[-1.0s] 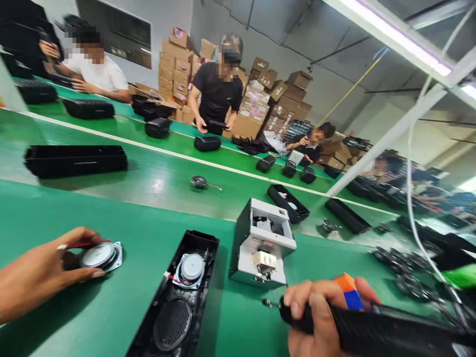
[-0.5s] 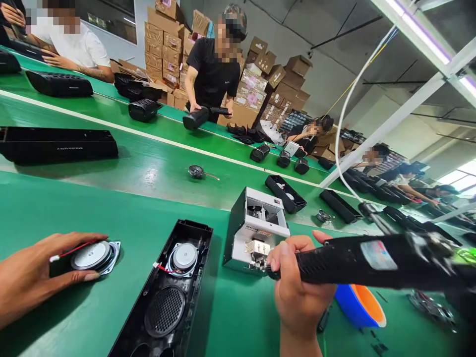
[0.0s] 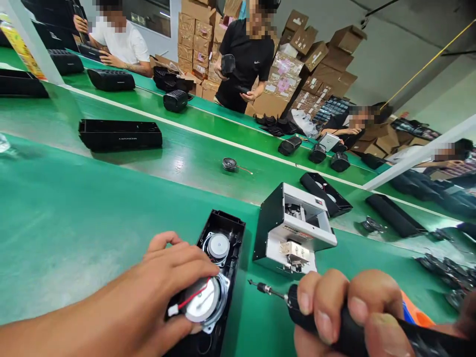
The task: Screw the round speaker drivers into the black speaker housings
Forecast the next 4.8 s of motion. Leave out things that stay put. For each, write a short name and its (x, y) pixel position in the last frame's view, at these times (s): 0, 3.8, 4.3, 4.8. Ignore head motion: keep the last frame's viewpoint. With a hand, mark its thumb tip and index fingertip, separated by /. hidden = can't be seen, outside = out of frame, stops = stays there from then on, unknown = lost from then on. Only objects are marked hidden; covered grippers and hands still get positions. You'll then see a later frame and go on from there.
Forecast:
black electric screwdriver: (394, 337) hidden hidden (308, 332)
round silver speaker driver: (203, 300) hidden (215, 287) (213, 304)
left hand: (188, 304)/(221, 284) (223, 316)/(234, 319) (232, 316)/(235, 323) outside/(242, 279)

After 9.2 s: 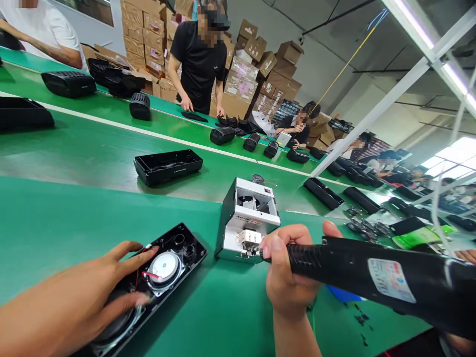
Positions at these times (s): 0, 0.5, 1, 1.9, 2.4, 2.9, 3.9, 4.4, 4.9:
black electric screwdriver: (368, 271) (334, 244) (256, 309) (254, 299) (253, 294) (302, 296) (278, 306) (269, 274) (273, 284)
round silver speaker driver: (115, 325) (170, 348) outside (170, 356) outside (171, 348) (175, 332) stops
black speaker housing: (141, 293) (179, 315) (183, 320) (183, 315) (182, 318) (179, 312) (181, 310) (180, 314) (181, 310)
left hand: (130, 278)/(156, 254) (154, 350)/(178, 264) outside/(181, 266) outside/(181, 270) outside/(184, 267) (156, 339)/(176, 266) (166, 334)/(180, 253) (165, 333)/(182, 252) (167, 326)/(181, 250)
right hand: (276, 236)/(328, 222) (265, 238)/(303, 216) (216, 291)/(221, 314) unknown

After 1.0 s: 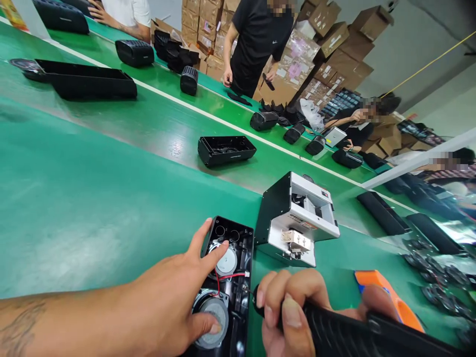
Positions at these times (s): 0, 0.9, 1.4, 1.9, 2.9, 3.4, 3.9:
black electric screwdriver: (353, 335) (346, 321) (342, 313) (422, 345) (385, 344) (365, 298) (366, 311)
round silver speaker driver: (210, 320) (211, 320) (211, 323) (207, 311) (214, 300) stops
black speaker housing: (222, 293) (223, 289) (221, 291) (215, 283) (220, 283) stops
left hand: (198, 322)/(221, 243) (199, 326)/(221, 247) (205, 324)/(224, 245) (194, 297)/(215, 241) (206, 298)/(221, 231) (205, 297)/(222, 230) (207, 292)/(223, 229)

